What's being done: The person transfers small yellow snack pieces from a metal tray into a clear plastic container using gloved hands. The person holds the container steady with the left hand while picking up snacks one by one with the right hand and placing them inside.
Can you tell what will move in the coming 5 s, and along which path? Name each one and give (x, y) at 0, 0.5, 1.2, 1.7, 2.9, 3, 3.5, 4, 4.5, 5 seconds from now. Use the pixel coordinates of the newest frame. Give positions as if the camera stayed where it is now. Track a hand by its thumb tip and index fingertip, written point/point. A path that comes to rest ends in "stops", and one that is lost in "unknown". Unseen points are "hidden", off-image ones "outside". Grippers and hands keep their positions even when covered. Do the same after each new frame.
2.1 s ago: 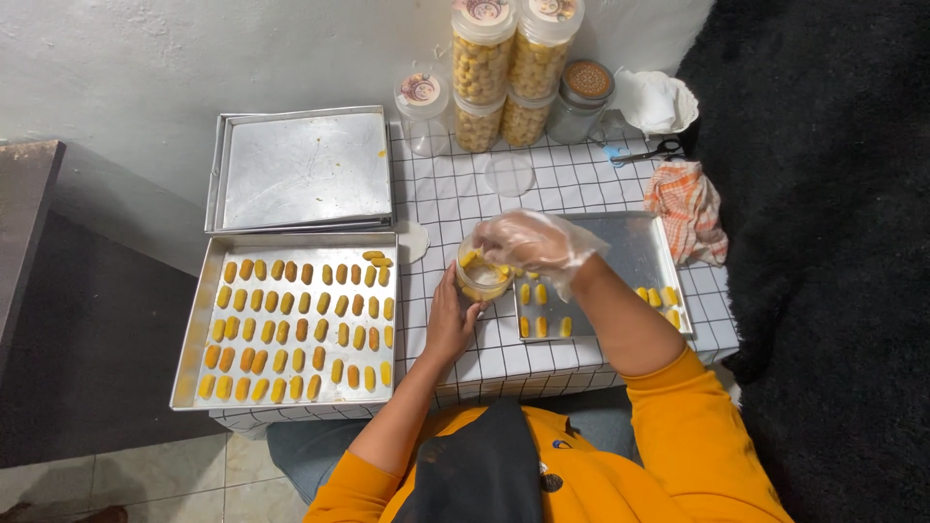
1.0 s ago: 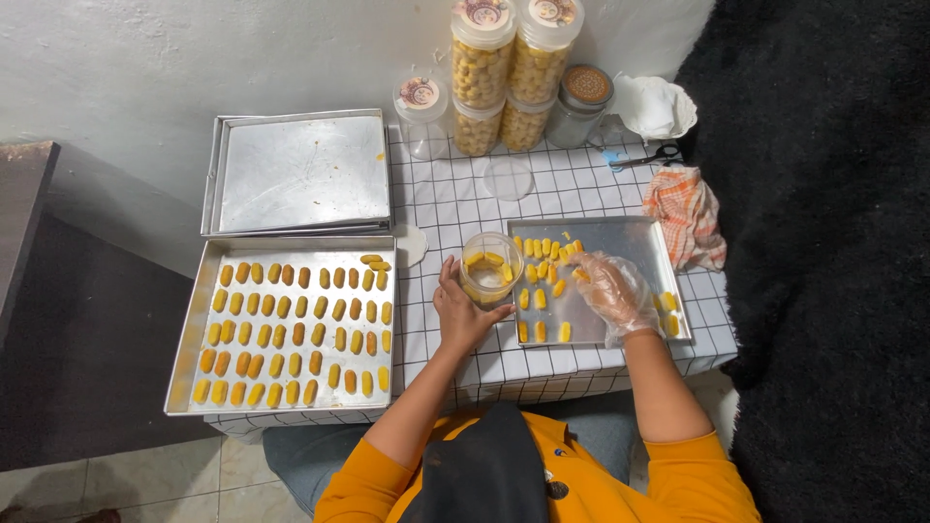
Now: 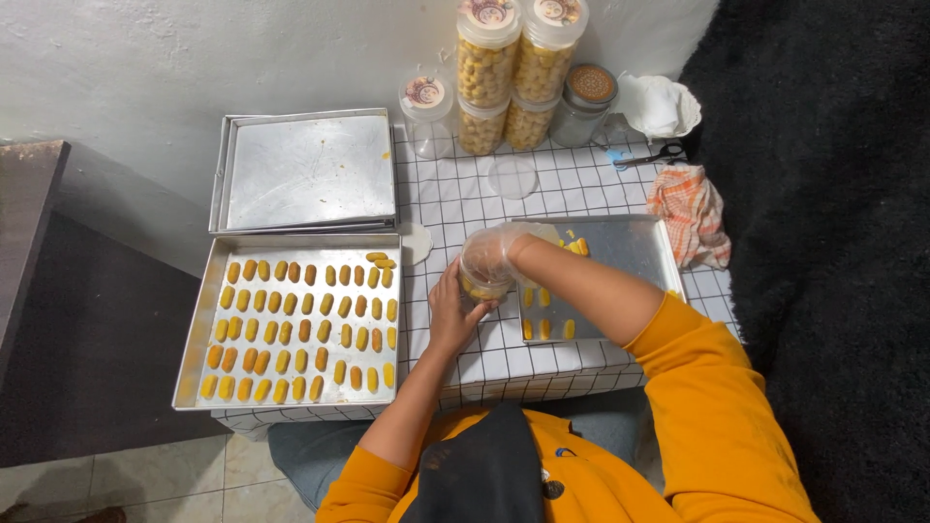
yellow oblong snack: (567, 285) (567, 285) (567, 285) (560, 285) (485, 249) hidden hidden hidden hidden hidden
left hand: (497, 303)/(457, 256) (495, 303)/(456, 256) (492, 303)/(452, 256) (508, 297)/(441, 248) (481, 292)/(435, 259) (481, 291)/(434, 258) (479, 293)/(431, 260) (480, 293)/(432, 260) (488, 300)/(431, 261) (501, 281)/(431, 247)
right hand: (469, 269)/(467, 270) (470, 269)/(460, 266) (492, 251)/(481, 243) (560, 294)/(553, 277) (491, 254)/(489, 252) (477, 256)/(480, 258) (461, 259)/(467, 261) (454, 259)/(462, 264) (519, 234)/(515, 229) (542, 284)/(549, 274)

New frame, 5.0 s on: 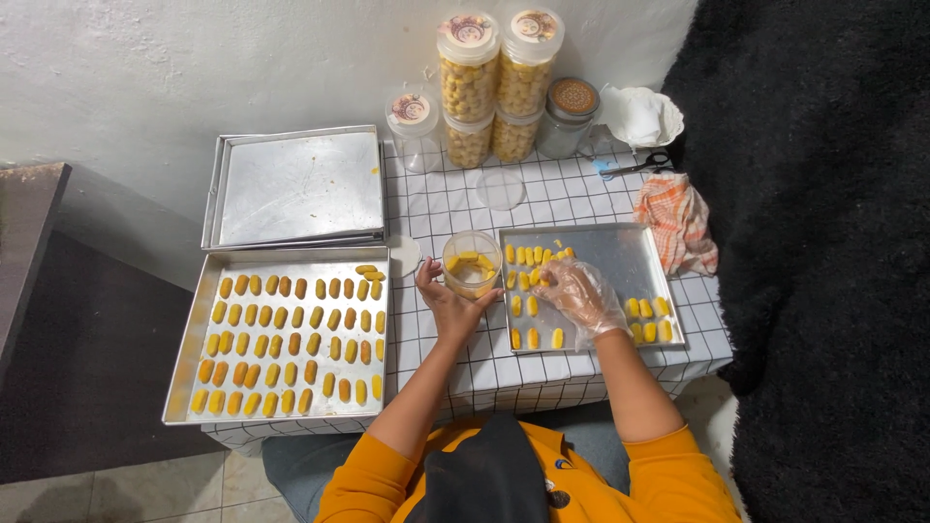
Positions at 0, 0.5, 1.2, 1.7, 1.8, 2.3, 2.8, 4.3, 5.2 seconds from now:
left hand: (497, 291)/(427, 258) (485, 296)/(429, 262) (477, 298)/(432, 264) (476, 297)/(430, 263) (474, 297)/(429, 263) (471, 297)/(429, 262) (487, 297)/(427, 261) (485, 314)/(439, 277) (486, 315)/(445, 278)
right hand: (538, 293)/(544, 283) (552, 277)/(544, 264) (477, 257)/(469, 261) (466, 266)/(459, 268) (465, 267)/(459, 269) (467, 263)/(463, 264) (554, 243)/(546, 234) (488, 282)/(472, 283) (463, 286)/(463, 291)

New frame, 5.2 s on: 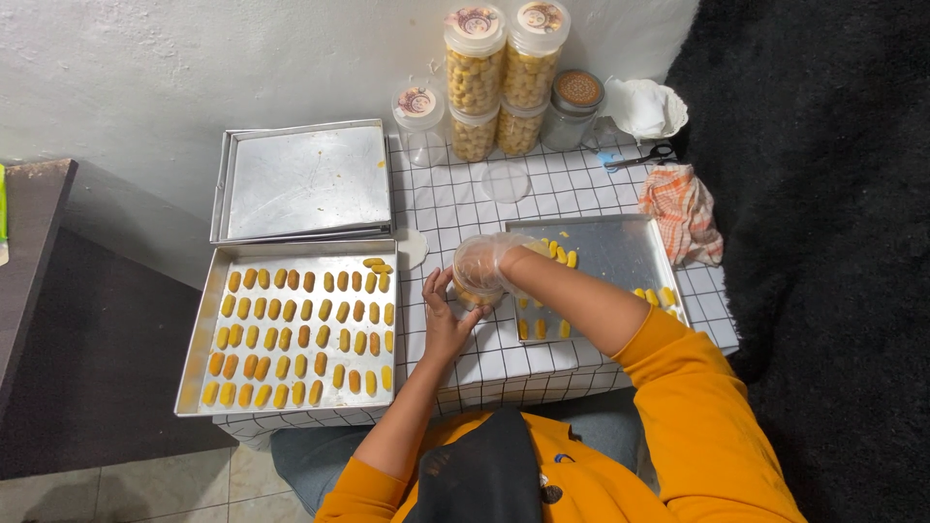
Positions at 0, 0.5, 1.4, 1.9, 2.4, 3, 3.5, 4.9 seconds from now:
left hand: (488, 309)/(447, 272) (487, 309)/(444, 272) (503, 305)/(441, 266) (498, 308)/(447, 269) (494, 313)/(443, 262) (493, 314)/(443, 262) (494, 311)/(444, 261) (507, 303)/(448, 262)
right hand: (465, 280)/(465, 284) (464, 279)/(473, 286) (565, 268)/(567, 261) (576, 253)/(560, 242) (474, 275)/(475, 279) (469, 281)/(469, 285) (469, 282)/(468, 287) (638, 320)/(652, 293)

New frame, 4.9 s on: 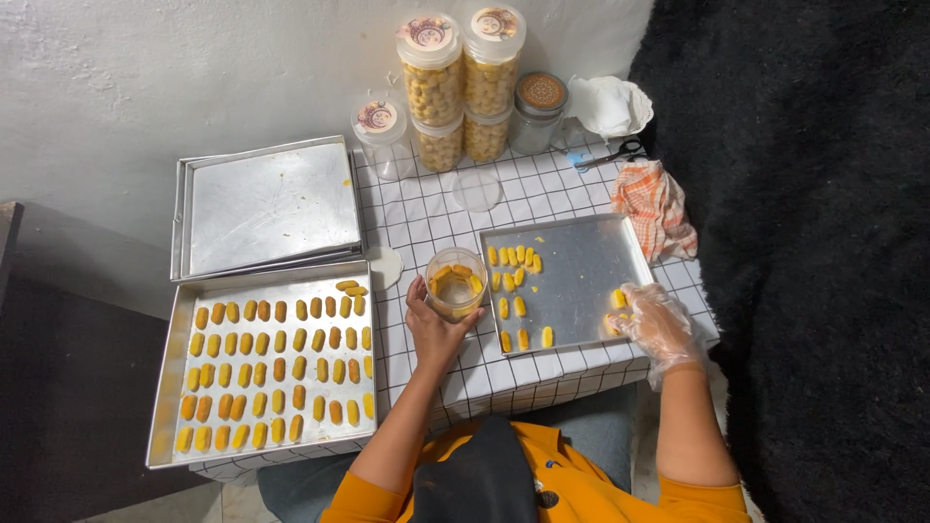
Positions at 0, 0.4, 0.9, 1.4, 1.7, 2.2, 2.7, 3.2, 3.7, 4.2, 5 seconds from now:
bunch of yellow oblong snacks: (618, 309) (548, 297) (507, 299) stops
yellow oblong snack: (642, 295) (642, 295) (625, 293) (539, 275) hidden hidden hidden hidden hidden hidden hidden
yellow oblong snack: hidden hidden hidden hidden (533, 286) (538, 285) (451, 276) hidden hidden hidden hidden
yellow oblong snack: hidden hidden hidden hidden hidden hidden hidden hidden hidden (524, 279) (544, 264)
right hand: (612, 319)/(625, 290) (547, 316)/(550, 281) (606, 307)/(621, 279) (532, 307)/(530, 272) (526, 301)/(524, 266) (542, 292)/(529, 272) (454, 273)/(449, 274) (437, 286)/(443, 286) (440, 292)/(439, 289) (466, 250)/(455, 243) (547, 266)/(539, 245)

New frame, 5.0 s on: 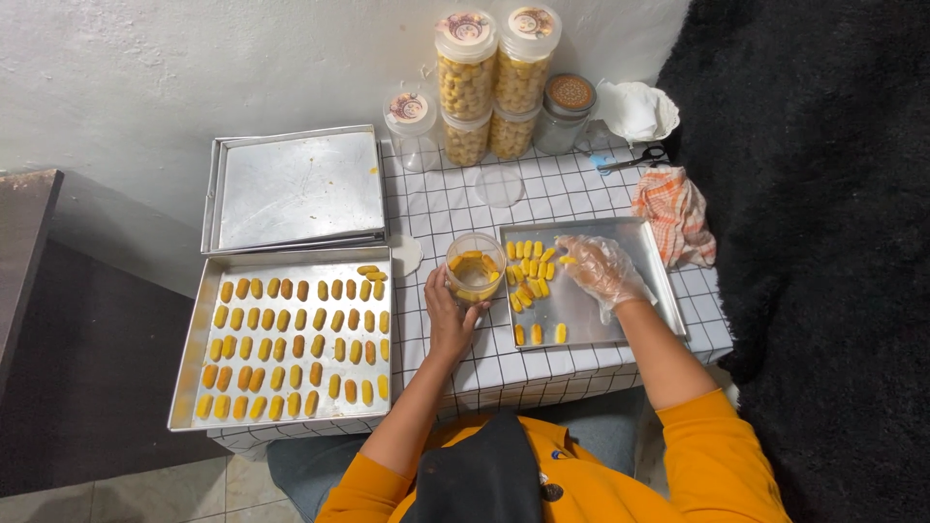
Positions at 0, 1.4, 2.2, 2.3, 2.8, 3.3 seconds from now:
right hand: (570, 263)/(563, 241) (458, 268)/(468, 271) (470, 248)/(468, 251) (495, 238)/(492, 237) (541, 288)/(529, 255) (544, 284)/(539, 261)

